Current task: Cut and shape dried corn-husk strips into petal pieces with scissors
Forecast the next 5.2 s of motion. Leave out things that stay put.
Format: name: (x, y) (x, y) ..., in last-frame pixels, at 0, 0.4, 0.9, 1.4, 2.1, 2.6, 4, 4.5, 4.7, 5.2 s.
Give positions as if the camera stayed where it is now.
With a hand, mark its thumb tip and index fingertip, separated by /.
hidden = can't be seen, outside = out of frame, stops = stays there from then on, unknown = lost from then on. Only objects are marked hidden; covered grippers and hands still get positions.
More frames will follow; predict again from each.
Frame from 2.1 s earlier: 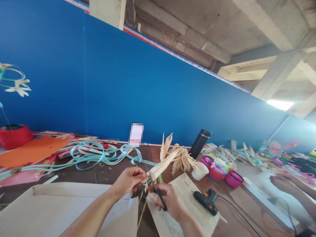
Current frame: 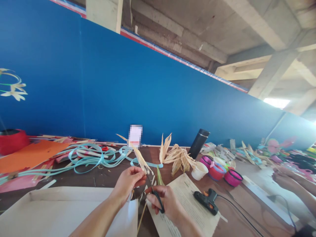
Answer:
pointed dried corn-husk piece: (139, 157) (140, 158) (137, 157) (138, 157) (137, 158) (137, 158) (136, 157) (134, 157) (133, 158) (134, 160)

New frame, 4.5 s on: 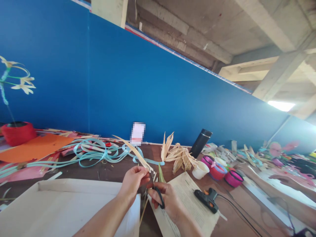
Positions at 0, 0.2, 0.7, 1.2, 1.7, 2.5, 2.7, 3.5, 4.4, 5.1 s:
left hand: (150, 170)/(146, 171) (149, 169)/(146, 171) (149, 170)/(146, 171) (149, 170)/(147, 172) (149, 169)/(146, 171) (150, 168)/(147, 172) (151, 169)/(147, 173) (150, 169)/(147, 172) (150, 168)/(147, 172) (145, 165)/(143, 168)
right hand: (150, 190)/(147, 192) (149, 191)/(147, 191) (150, 189)/(149, 195) (151, 188)/(152, 198) (150, 188)/(152, 199) (150, 189)/(147, 192) (150, 189)/(148, 190) (151, 189)/(148, 192) (152, 189)/(149, 190) (149, 194)/(147, 193)

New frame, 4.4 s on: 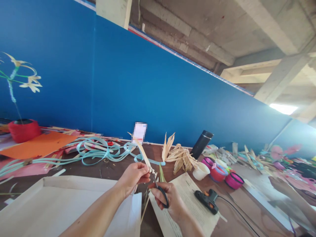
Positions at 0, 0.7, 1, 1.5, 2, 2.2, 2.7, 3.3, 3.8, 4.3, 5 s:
pointed dried corn-husk piece: (144, 155) (142, 152) (141, 148) (146, 153) (147, 154) (149, 156) (149, 156) (150, 156) stops
left hand: (152, 168)/(149, 171) (146, 165)/(144, 167) (144, 165)/(142, 167) (146, 167)/(144, 167) (151, 171)/(148, 173) (153, 173)/(150, 174) (154, 173)/(150, 175) (153, 173)/(149, 175) (155, 175)/(150, 177) (154, 175)/(150, 176) (152, 174)/(148, 175)
right hand: (153, 188)/(150, 189) (151, 193)/(148, 192) (154, 195)/(150, 195) (152, 193)/(150, 195) (153, 192)/(151, 193) stops

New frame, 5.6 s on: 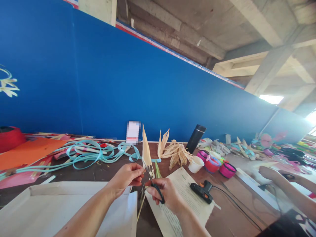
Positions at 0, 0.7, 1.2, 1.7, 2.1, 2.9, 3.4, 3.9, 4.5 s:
pointed dried corn-husk piece: (146, 151) (146, 155) (149, 156) (150, 157) (149, 156) (150, 157) stops

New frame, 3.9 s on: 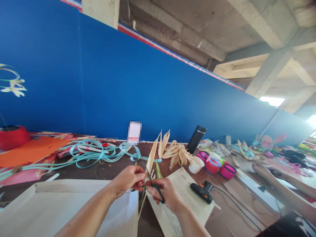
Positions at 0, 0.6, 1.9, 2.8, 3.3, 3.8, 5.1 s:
black-handled scissors: (154, 185) (154, 185) (154, 185) (155, 182) (156, 182) (155, 182) (164, 175)
pointed dried corn-husk piece: (152, 157) (153, 157) (154, 158) (155, 159) (155, 158) (154, 155) (144, 153)
left hand: (149, 174)/(147, 177) (148, 174)/(146, 177) (147, 175)/(145, 177) (145, 176)/(146, 174) (147, 174)/(146, 175) (147, 172)/(146, 173) (149, 169)/(146, 170)
right hand: (148, 188)/(145, 186) (149, 187)/(146, 188) (149, 187)/(147, 189) (150, 185)/(147, 185) (150, 183)/(148, 184) (149, 185)/(147, 183) (156, 176)/(157, 167)

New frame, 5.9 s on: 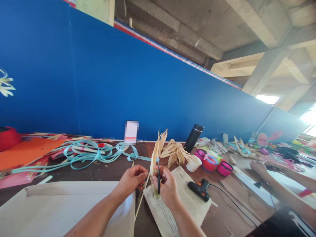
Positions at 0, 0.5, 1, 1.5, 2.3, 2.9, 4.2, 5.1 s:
black-handled scissors: (159, 176) (159, 175) (158, 176) (154, 178) (148, 189) stops
pointed dried corn-husk piece: (154, 158) (151, 158) (146, 155) (129, 149) (129, 150) stops
left hand: (150, 173)/(147, 175) (150, 171)/(149, 171) (148, 170)/(145, 173) (135, 160)/(134, 162) (130, 163)/(129, 165) stops
right hand: (152, 177)/(155, 170) (152, 177)/(155, 169) (151, 177)/(154, 170) (149, 182)/(147, 177) (144, 197)/(141, 190) (144, 198)/(140, 193) stops

